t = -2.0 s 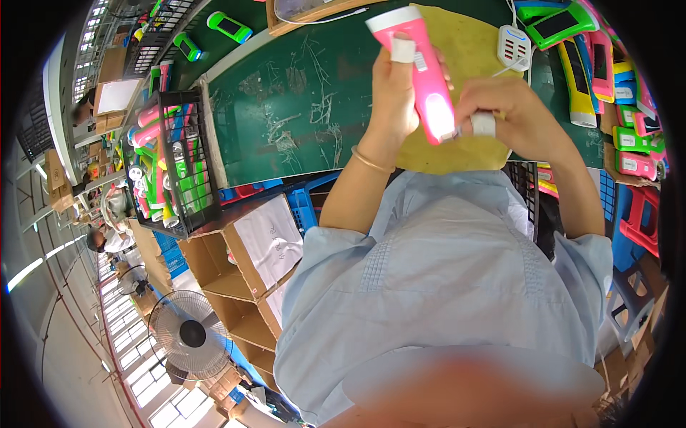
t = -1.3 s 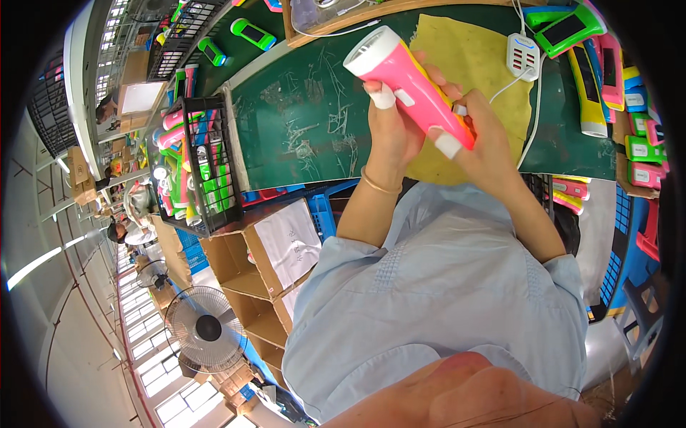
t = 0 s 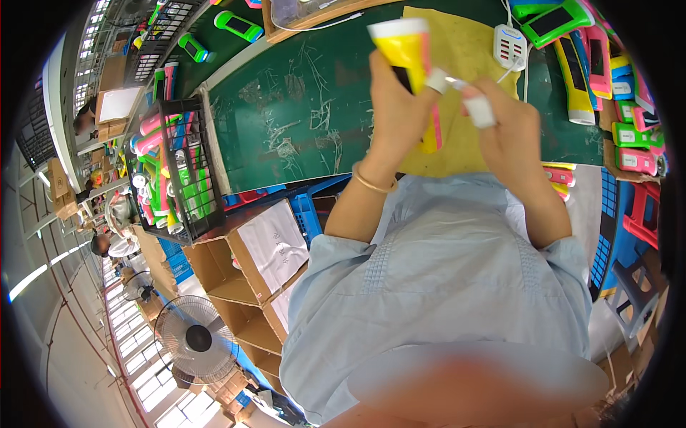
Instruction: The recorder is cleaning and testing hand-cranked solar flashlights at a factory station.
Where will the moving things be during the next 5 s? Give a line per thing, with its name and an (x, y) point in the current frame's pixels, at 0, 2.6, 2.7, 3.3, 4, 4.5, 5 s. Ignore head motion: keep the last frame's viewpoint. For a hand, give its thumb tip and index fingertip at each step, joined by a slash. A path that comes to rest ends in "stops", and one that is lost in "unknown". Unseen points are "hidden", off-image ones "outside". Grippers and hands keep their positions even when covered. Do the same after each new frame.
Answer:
blue and green flashlight: (238, 27) (449, 61) (561, 148) (434, 76) (384, 62) (408, 95) (409, 73)
white USB charging cable: (488, 83) (513, 73) (523, 81) (515, 127) (513, 112) (497, 84) (504, 89)
left hand: (427, 69)/(400, 55) (391, 81)/(431, 87) (443, 119)/(457, 116) (414, 49)/(431, 46) (406, 37)/(349, 21) (397, 44)/(425, 55) (359, 41)/(410, 29)
right hand: (477, 93)/(469, 78) (455, 61)/(455, 46) (462, 101)/(475, 67) (502, 128)/(487, 97) (496, 143)/(488, 133) (460, 97)/(458, 88) (446, 136)/(442, 114)

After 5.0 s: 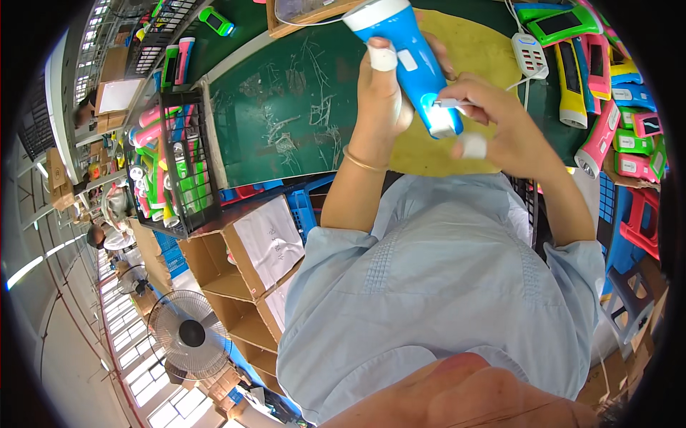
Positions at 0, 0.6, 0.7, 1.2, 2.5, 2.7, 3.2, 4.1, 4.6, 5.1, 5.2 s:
blue and green flashlight: (413, 66) (398, 69) (381, 71) (428, 80) (435, 81) (434, 87) (445, 94) (431, 92) (430, 85) (216, 104) (149, 132)
white USB charging cable: (506, 89) (497, 91) (498, 90) (514, 77) (509, 77) (516, 74) (514, 79) (497, 74) (510, 77) (513, 138) (495, 111)
left hand: (363, 36)/(414, 27) (333, 62)/(392, 26) (351, 46)/(382, 24) (447, 90)/(399, 28) (461, 97)/(424, 52) (461, 102)/(428, 60) (470, 104)/(439, 64) (459, 106)/(427, 65) (456, 96)/(420, 61) (198, 96)/(203, 92) (146, 129)/(154, 122)
right hand: (446, 134)/(443, 112) (419, 115)/(436, 78) (442, 107)/(443, 90) (484, 87)/(480, 105) (469, 84)/(472, 91) (464, 78)/(463, 78) (470, 84)/(479, 90) (469, 79)/(467, 87) (458, 77)/(459, 78) (517, 78)/(501, 80) (509, 84)/(493, 88)

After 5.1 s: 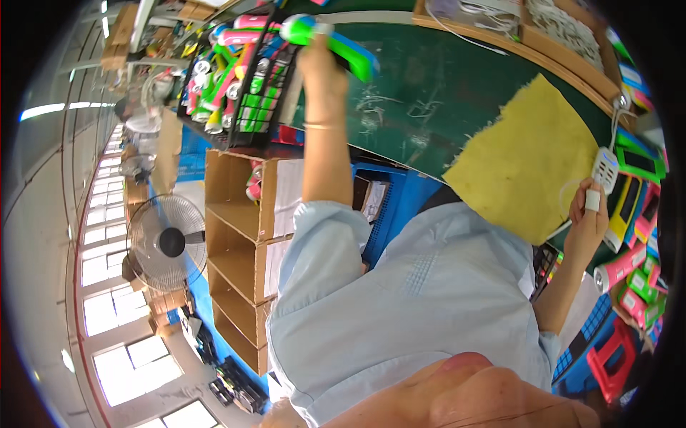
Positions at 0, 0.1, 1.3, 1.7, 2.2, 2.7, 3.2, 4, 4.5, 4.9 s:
blue and green flashlight: (330, 45) (247, 34) (245, 42) stops
blue and green flashlight: hidden hidden (599, 239) (535, 153) (542, 120) (527, 106) (542, 139) (541, 149) (532, 162) (527, 155)
white USB charging cable: (564, 227) (561, 198) hidden (570, 186) (575, 182) (569, 167) (576, 167) (573, 173) (574, 177) (578, 170)
left hand: (326, 28)/(329, 28) (250, 28)/(259, 27) (515, 200)/(522, 176) (535, 130)/(535, 135) (545, 96)/(547, 97) (547, 108)/(523, 71) (527, 90)/(551, 111) (539, 147)/(538, 121) (541, 159)/(531, 136) (529, 174)/(523, 127)
right hand: (592, 185)/(580, 179) (583, 184)/(569, 180) (552, 171)/(562, 148) (533, 194)/(528, 183) (547, 201)/(539, 188) (559, 179)/(558, 171) (529, 193)/(533, 179) (541, 187)/(539, 176) (552, 193)/(540, 197) (548, 170)/(544, 177)

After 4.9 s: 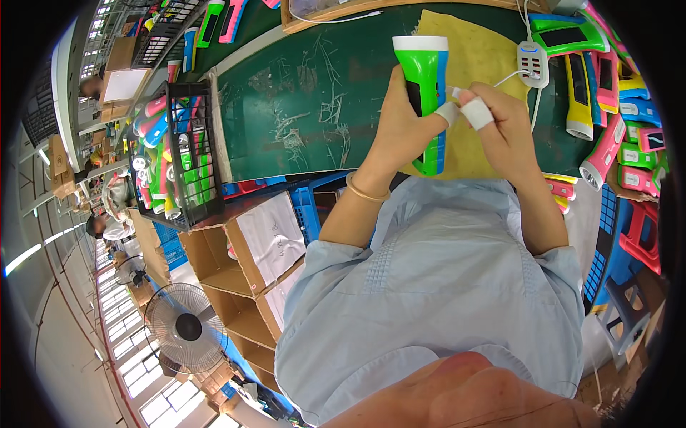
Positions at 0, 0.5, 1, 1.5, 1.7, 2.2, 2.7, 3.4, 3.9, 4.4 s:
blue and green flashlight: (427, 102) (432, 102) (172, 136) hidden hidden hidden hidden hidden hidden hidden
blue and pink flashlight: (233, 18) (233, 18) (233, 18) (233, 18) (224, 7) (430, 96) (430, 62) (411, 55) (435, 83) (411, 86)
white USB charging cable: (499, 82) (501, 84) (479, 109) (492, 94) (496, 97) (489, 85) (510, 96) (489, 103) (515, 81) (496, 97)
left hand: (454, 116)/(426, 73) (454, 116)/(420, 72) (165, 134)/(175, 127) (249, 27)/(220, 30) (247, 16)/(243, 24) (443, 133)/(443, 103) (436, 33)/(447, 46) (437, 38)/(376, 8) (437, 47)/(443, 53) (347, 51)/(412, 39)
right hand: (466, 102)/(469, 110) (461, 103)/(465, 108) (513, 81)/(499, 85) (472, 116)/(453, 97) (461, 120)/(445, 115) (444, 119)/(446, 94) (484, 130)/(474, 118) (520, 106)/(495, 105) (474, 103)/(469, 98) (457, 173)/(445, 163)

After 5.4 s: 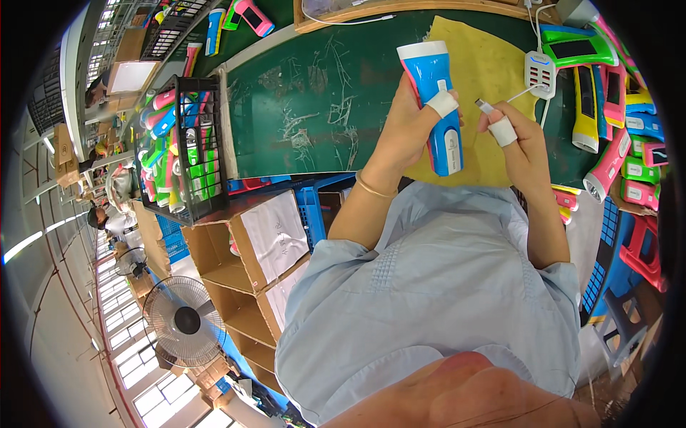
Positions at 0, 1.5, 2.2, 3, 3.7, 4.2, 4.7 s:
blue and pink flashlight: (435, 107) (325, 100) (178, 183) stops
blue and pink flashlight: (254, 17) hidden (275, 9) (444, 136) (450, 53) (437, 58) (448, 97)
white USB charging cable: (512, 98) (496, 75) (507, 108) (505, 116) (517, 103) (501, 94) (508, 89)
left hand: (450, 89)/(441, 80) (330, 88)/(312, 84) (284, 17)/(255, 23) (455, 122)/(455, 101) (462, 40)/(447, 23) (439, 34)/(429, 28) (440, 58)/(462, 60)
right hand: (492, 118)/(485, 126) (502, 81)/(491, 83) (469, 121)/(449, 101) (454, 146)/(455, 119) (520, 125)/(511, 102) (506, 106)/(502, 98) (479, 138)/(480, 130)

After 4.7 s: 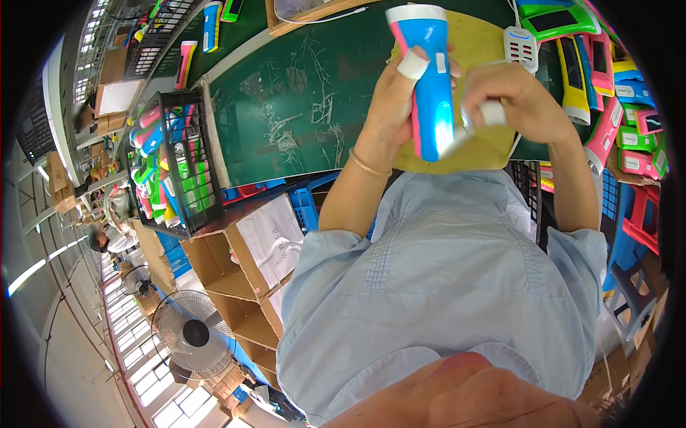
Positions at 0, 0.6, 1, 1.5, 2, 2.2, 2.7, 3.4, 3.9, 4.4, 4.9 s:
blue and pink flashlight: (427, 81) (407, 78) (407, 75) (425, 90) (425, 89) (426, 90) (428, 82) (432, 83) (433, 80) (420, 74) (417, 62)
white USB charging cable: (488, 66) (498, 82) (493, 80) (495, 74) (494, 71) (502, 71) (500, 69) (499, 67) (490, 73) (495, 71) (498, 69)
left hand: (413, 43)/(438, 43) (359, 53)/(417, 27) (384, 46)/(416, 31) (442, 78)/(426, 51) (455, 107)/(422, 61) (456, 104)/(418, 59) (461, 94)/(416, 54) (462, 98)/(419, 60) (385, 33)/(424, 34) (347, 28)/(418, 30) (342, 37)/(413, 34)
right hand: (463, 121)/(463, 112) (437, 140)/(455, 113) (470, 110)/(463, 111) (485, 99)/(477, 111) (458, 90)/(456, 92) (462, 89)/(464, 93) (457, 79)/(467, 85) (456, 80)/(461, 79) (447, 100)/(436, 86) (431, 89)/(422, 83) (445, 84)/(441, 60)

